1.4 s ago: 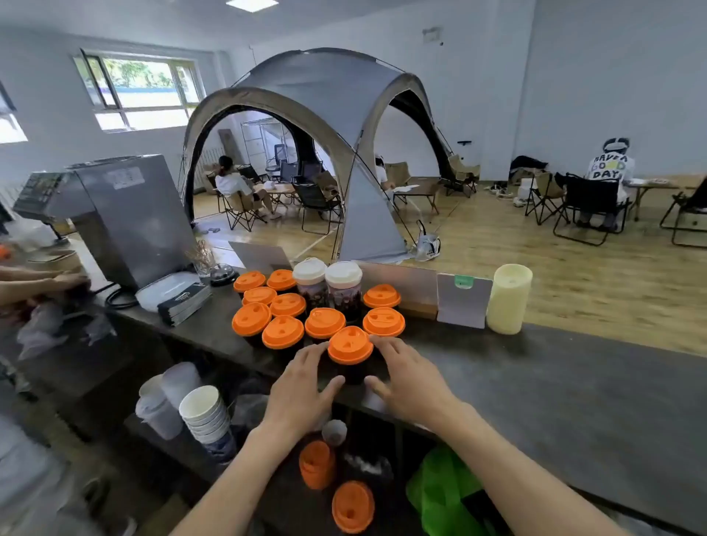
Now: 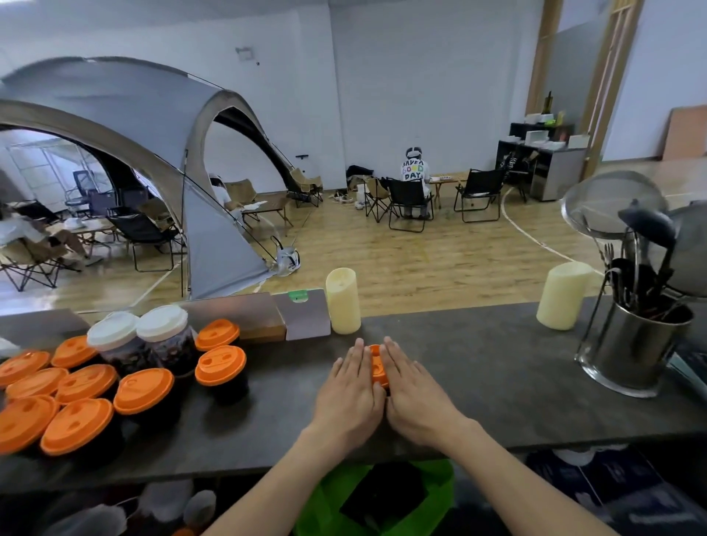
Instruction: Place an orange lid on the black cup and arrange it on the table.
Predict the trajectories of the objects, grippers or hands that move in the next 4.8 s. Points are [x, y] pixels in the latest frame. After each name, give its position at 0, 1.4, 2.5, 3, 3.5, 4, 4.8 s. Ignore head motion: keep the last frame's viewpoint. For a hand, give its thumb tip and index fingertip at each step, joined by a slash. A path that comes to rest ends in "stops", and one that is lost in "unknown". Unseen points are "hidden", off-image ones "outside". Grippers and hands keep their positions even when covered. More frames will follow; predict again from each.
black cup with orange lid: [379, 370] [374, 373] [382, 324] [382, 327] [375, 335] [386, 341] [383, 311]
left hand: [378, 378]/[368, 342] [365, 388]/[353, 343] [373, 327]/[357, 316] [370, 326]/[352, 317] [373, 353]/[350, 313] [385, 366]/[371, 332] [389, 334]/[375, 304]
right hand: [384, 384]/[382, 342] [383, 391]/[398, 357] [396, 322]/[396, 327] [401, 323]/[402, 326] [409, 344]/[393, 314] [401, 354]/[398, 320] [399, 329]/[394, 300]

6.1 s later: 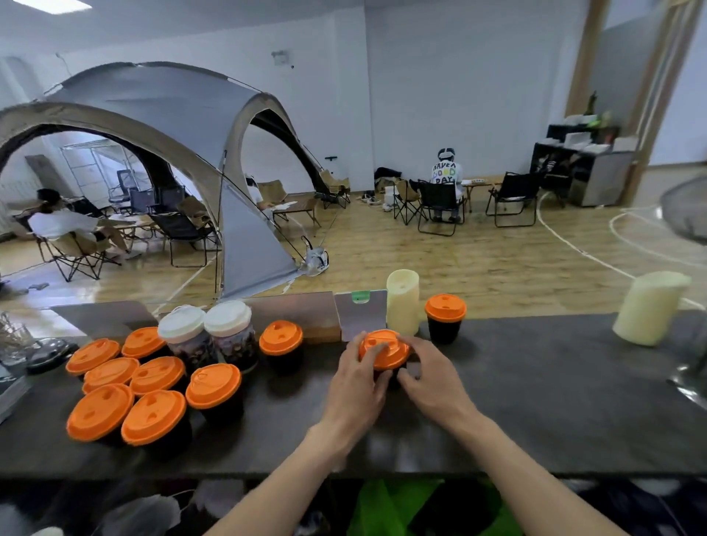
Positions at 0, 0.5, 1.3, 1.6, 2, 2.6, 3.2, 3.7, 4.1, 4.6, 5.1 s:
black cup with orange lid: [383, 356] [439, 373] [436, 378] [440, 380] [443, 379] [452, 322] [457, 304] [462, 308] [471, 315] [516, 327] [500, 320]
left hand: [388, 370]/[383, 338] [451, 389]/[440, 350] [409, 366]/[411, 325] [427, 386]/[434, 342] [427, 401]/[430, 343] [440, 327]/[428, 308] [440, 315]/[437, 301] [451, 310]/[445, 305] [460, 335]/[450, 305] [520, 359]/[521, 314] [500, 355]/[500, 307]
right hand: [402, 373]/[397, 336] [460, 384]/[455, 348] [435, 395]/[452, 350] [446, 384]/[442, 338] [442, 391]/[446, 339] [476, 312]/[479, 326] [489, 306]/[481, 316] [495, 303]/[488, 306] [490, 340]/[500, 314] [516, 348]/[534, 319] [497, 334]/[519, 314]

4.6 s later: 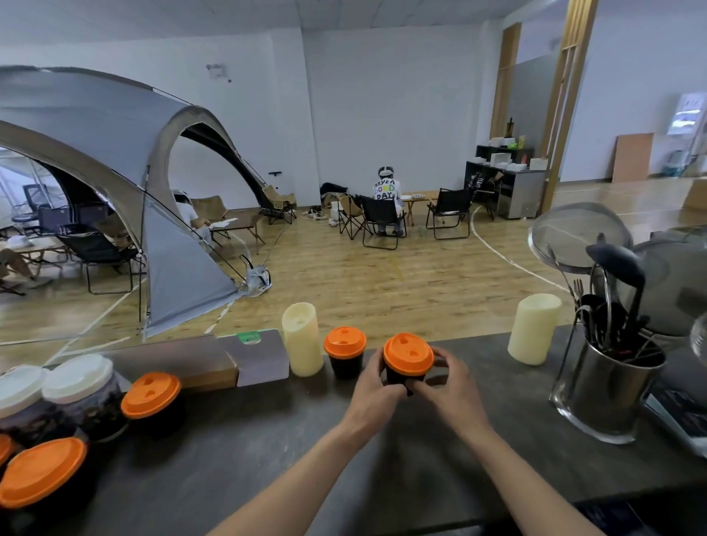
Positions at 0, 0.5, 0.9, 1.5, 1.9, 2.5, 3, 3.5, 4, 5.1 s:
black cup with orange lid: [155, 403] [155, 403] [155, 403] [154, 400] [220, 406] [285, 423] [283, 423] [276, 426] [277, 428] [286, 346]
left hand: [404, 400]/[406, 351] [394, 393]/[394, 340] [363, 400]/[359, 357] [144, 425]/[128, 378] [202, 430]/[206, 386] [268, 451]/[258, 384] [267, 476]/[267, 397] [255, 468]/[251, 393] [254, 468]/[256, 392] [256, 359]/[251, 347]
right hand: [405, 386]/[424, 352] [395, 367]/[417, 344] [421, 365]/[424, 343] [170, 421]/[163, 374] [231, 429]/[224, 387] [288, 432]/[281, 374] [285, 445]/[274, 390] [276, 435]/[268, 376] [285, 448]/[274, 383] [309, 337]/[310, 340]

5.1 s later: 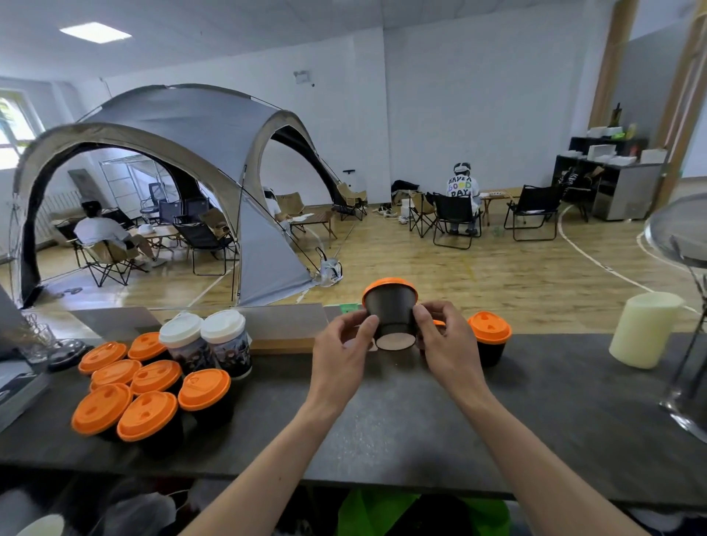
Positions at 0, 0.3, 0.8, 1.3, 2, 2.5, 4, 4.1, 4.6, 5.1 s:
black cup with orange lid: [392, 313] [398, 314] [409, 322] [453, 341] [566, 335] [555, 331] hidden hidden [541, 339] [541, 339]
black cup with orange lid: [207, 398] [207, 398] [207, 398] [207, 398] hidden hidden [212, 392] [226, 384] [415, 375] [436, 389]
left hand: [374, 317]/[366, 309] [382, 323]/[376, 306] [397, 331]/[386, 314] [448, 350]/[425, 317] [563, 357]/[558, 328] [549, 345]/[535, 320] [193, 420]/[193, 388] [208, 412]/[210, 377] [400, 389]/[402, 356] [425, 402]/[429, 369]
right hand: [417, 305]/[416, 308] [410, 314]/[423, 309] [424, 317]/[430, 312] [477, 348]/[475, 319] [579, 349]/[580, 330] [562, 347]/[556, 325] [217, 404]/[220, 368] [232, 397]/[236, 361] [417, 393]/[428, 355] [443, 393]/[452, 366]

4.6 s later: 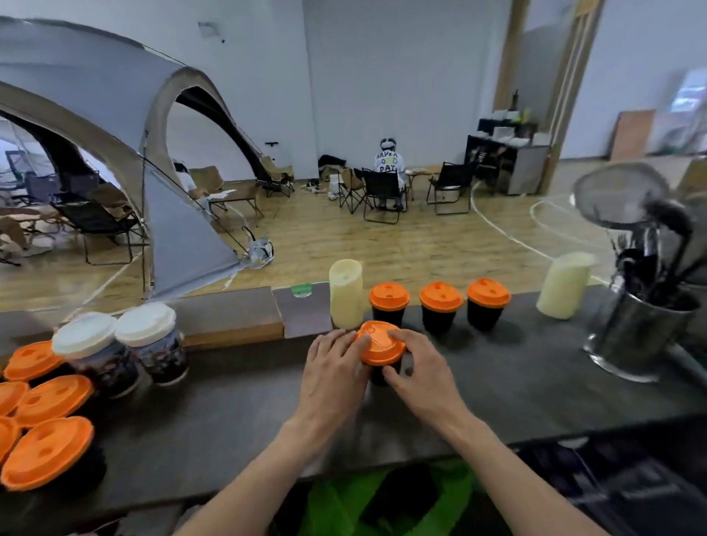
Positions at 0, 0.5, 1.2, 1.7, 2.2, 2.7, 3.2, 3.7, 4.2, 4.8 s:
black cup with orange lid: [380, 351] [407, 362] [402, 364] [399, 363] [397, 340] [397, 329] [400, 325] [401, 327] [452, 344] [559, 320]
left hand: [366, 368]/[366, 334] [394, 377]/[394, 344] [389, 355]/[386, 322] [398, 381]/[384, 331] [382, 338]/[366, 312] [382, 319]/[364, 311] [382, 322]/[370, 307] [406, 331]/[365, 309] [450, 369]/[433, 319] [546, 353]/[564, 320]
right hand: [385, 369]/[391, 330] [411, 366]/[416, 338] [411, 332]/[408, 303] [404, 355]/[406, 320] [409, 332]/[427, 318] [410, 317]/[414, 318] [410, 322]/[418, 318] [422, 316]/[414, 353] [438, 370]/[466, 326] [543, 343]/[576, 313]

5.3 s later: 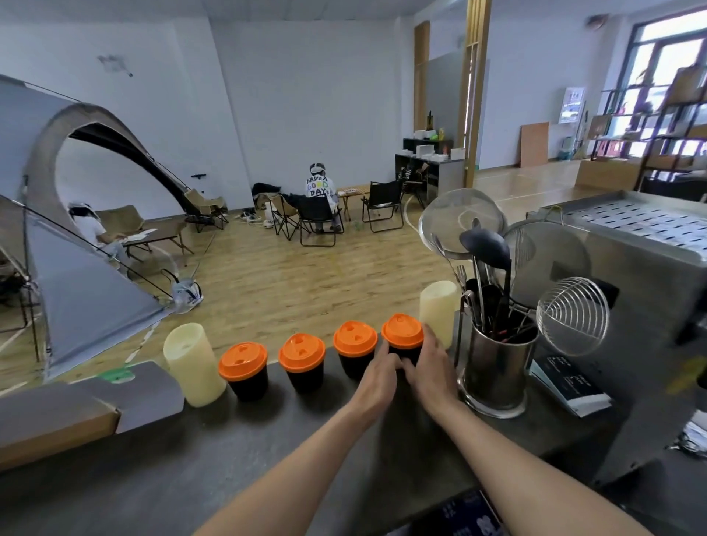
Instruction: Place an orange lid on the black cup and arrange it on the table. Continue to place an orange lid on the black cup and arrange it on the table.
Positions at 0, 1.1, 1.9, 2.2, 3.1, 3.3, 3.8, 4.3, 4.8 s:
black cup with orange lid: outside outside outside outside [225, 465] [234, 458] [222, 474] [239, 468] [207, 411]
left hand: [397, 365]/[403, 336] [137, 463]/[153, 421] outside outside [221, 483]/[222, 416] [234, 474]/[225, 419] [202, 486]/[210, 418] [198, 497]/[196, 417] [179, 428]/[173, 400]
right hand: [403, 360]/[426, 324] [243, 423]/[246, 397] outside [11, 530]/[23, 467] [248, 470]/[250, 404] [255, 478]/[250, 413] [210, 476]/[235, 397] [245, 505]/[279, 417] [234, 402]/[250, 402]

